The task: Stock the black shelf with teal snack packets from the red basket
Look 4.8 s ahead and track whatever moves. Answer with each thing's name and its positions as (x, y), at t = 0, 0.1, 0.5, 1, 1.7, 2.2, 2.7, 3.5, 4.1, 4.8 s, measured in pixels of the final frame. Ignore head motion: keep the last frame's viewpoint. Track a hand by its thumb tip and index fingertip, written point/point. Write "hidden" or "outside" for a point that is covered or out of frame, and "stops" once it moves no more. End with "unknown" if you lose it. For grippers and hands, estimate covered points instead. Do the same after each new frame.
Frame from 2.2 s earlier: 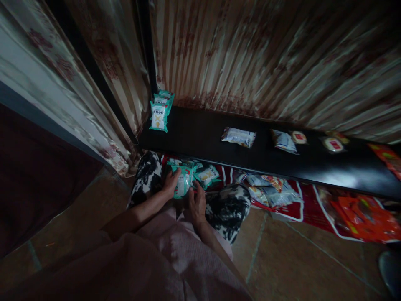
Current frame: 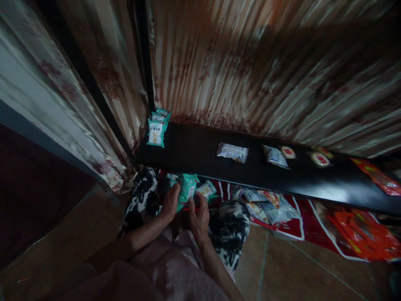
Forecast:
teal snack packet: (186, 190) (188, 190) (196, 194) (193, 191) (182, 190) (178, 181) (172, 171) (160, 152) (154, 147) (152, 143)
left hand: (180, 187)/(183, 185) (178, 185)/(183, 184) (181, 190)/(188, 188) (181, 189)/(181, 185) (179, 183)/(180, 188) (173, 182)/(170, 178) (168, 172)/(166, 169) (156, 153)/(154, 151) (149, 150)/(147, 147) (150, 150)/(144, 142)
right hand: (193, 200)/(194, 193) (193, 200)/(196, 190) (190, 198)/(196, 191) (197, 195)/(193, 191) (187, 196)/(187, 190) (180, 186)/(178, 180) (174, 178)/(173, 172) (164, 158)/(163, 156) (158, 154)/(158, 151) (157, 150)/(157, 148)

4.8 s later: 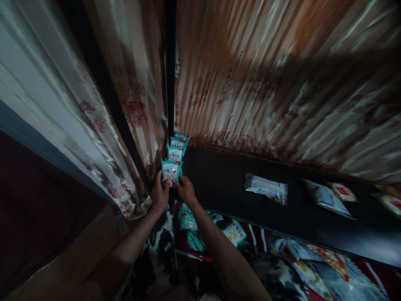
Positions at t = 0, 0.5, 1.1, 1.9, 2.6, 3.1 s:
left hand: (167, 181)/(161, 171) (168, 180)/(161, 170) (168, 179)/(163, 169) (168, 179)/(161, 169) (180, 208)/(184, 197) (193, 249)/(198, 240)
right hand: (174, 180)/(174, 178) (175, 177)/(176, 171) (174, 178)/(176, 172) (173, 182)/(177, 173) (188, 205)/(184, 199) (213, 238)/(210, 229)

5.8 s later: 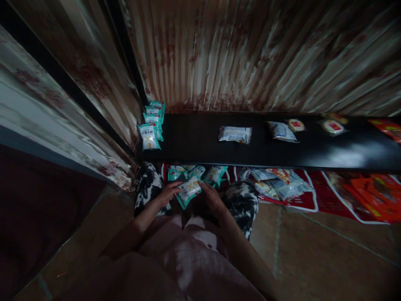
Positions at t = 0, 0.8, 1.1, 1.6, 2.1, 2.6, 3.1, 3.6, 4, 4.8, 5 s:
teal snack packet: (188, 191) (189, 184) (188, 185) (186, 186) (185, 187) (189, 189) (190, 190) (187, 185) (189, 184) (192, 180) (192, 180)
left hand: (180, 191)/(182, 183) (181, 182)/(180, 180) (179, 182)/(179, 179) (179, 180)/(180, 180) (181, 181)/(180, 180) (186, 182)/(184, 182) (187, 182)/(185, 181) unknown
right hand: (199, 183)/(197, 183) (197, 188)/(198, 184) (200, 185)/(193, 186) (194, 192)/(194, 186) (193, 193)/(192, 187) (196, 187)/(194, 186) (197, 188)/(195, 186) (200, 188)/(195, 184) (197, 191)/(192, 186) (194, 189)/(195, 180) (192, 190)/(195, 180)

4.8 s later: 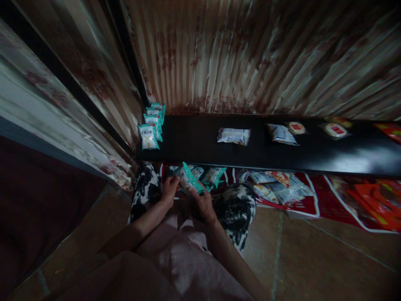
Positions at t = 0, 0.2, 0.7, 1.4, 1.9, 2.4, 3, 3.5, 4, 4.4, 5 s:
teal snack packet: (189, 180) (189, 180) (182, 182) (177, 185) (174, 184) (174, 180) (181, 181) (186, 178) (188, 153) (186, 135) (184, 118)
left hand: (179, 176)/(177, 178) (179, 177)/(177, 178) (177, 177)/(178, 178) (176, 177)/(177, 177) (173, 177)/(175, 177) (174, 175)/(175, 176) (178, 176)/(180, 176) (177, 174)/(178, 175) (185, 163)/(182, 161) (184, 148)/(180, 145) (181, 129)/(178, 127)
right hand: (190, 188)/(192, 180) (188, 189)/(193, 180) (190, 196)/(190, 181) (189, 205)/(180, 191) (186, 196)/(181, 187) (183, 196)/(184, 185) (185, 194)/(192, 181) (191, 189)/(193, 179) (196, 167)/(196, 161) (190, 146)/(190, 143) (186, 129)/(187, 129)

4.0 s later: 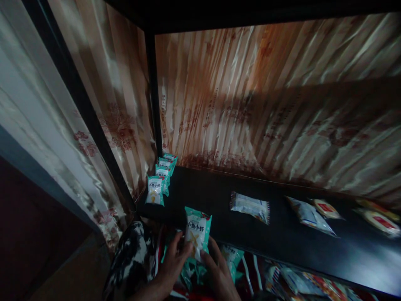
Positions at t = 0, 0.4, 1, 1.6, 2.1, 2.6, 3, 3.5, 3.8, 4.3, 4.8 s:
teal snack packet: (197, 233) (196, 210) (195, 182) (190, 175) (186, 169) (184, 168) (183, 167) (183, 168) stops
left hand: (191, 242)/(187, 232) (191, 215)/(187, 208) (188, 186)/(186, 182) (189, 182)/(181, 176) (183, 182)/(181, 174) (182, 181)/(180, 173) (181, 179)/(179, 171) (179, 179)/(178, 172) (179, 178)/(179, 171) (184, 180)/(185, 175) (194, 204)/(203, 201)
right hand: (204, 249)/(204, 234) (198, 217)/(198, 210) (194, 188)/(195, 188) (191, 181)/(193, 179) (187, 174)/(189, 173) (185, 171)/(187, 172) (184, 170)/(186, 168) (183, 171)/(187, 167) (183, 173)/(187, 169) (187, 179)/(190, 174) (212, 212)/(214, 202)

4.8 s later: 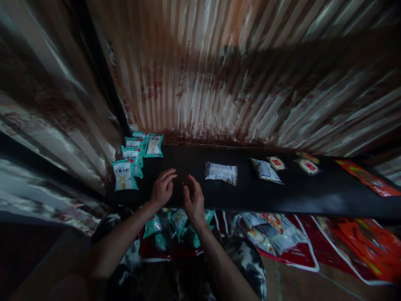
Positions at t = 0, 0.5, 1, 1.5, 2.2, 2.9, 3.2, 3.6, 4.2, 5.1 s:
teal snack packet: (163, 242) (163, 242) (163, 242) (165, 243) (167, 234) (172, 235) (170, 243) (171, 233) (176, 232) (175, 224)
left hand: (169, 182)/(178, 178) (167, 248)/(172, 237) (156, 251)/(161, 235) (158, 243)/(165, 240) (161, 233)/(160, 225) (168, 243)/(164, 228) (168, 242)/(168, 238) (165, 233)/(166, 233) (175, 238)/(172, 230) (165, 229)/(165, 222)
right hand: (187, 188)/(188, 177) (181, 235)/(178, 227) (174, 238)/(171, 233) (172, 235)/(170, 232) (176, 234)/(174, 227) (178, 229)/(180, 223) (180, 236)/(177, 234) unknown

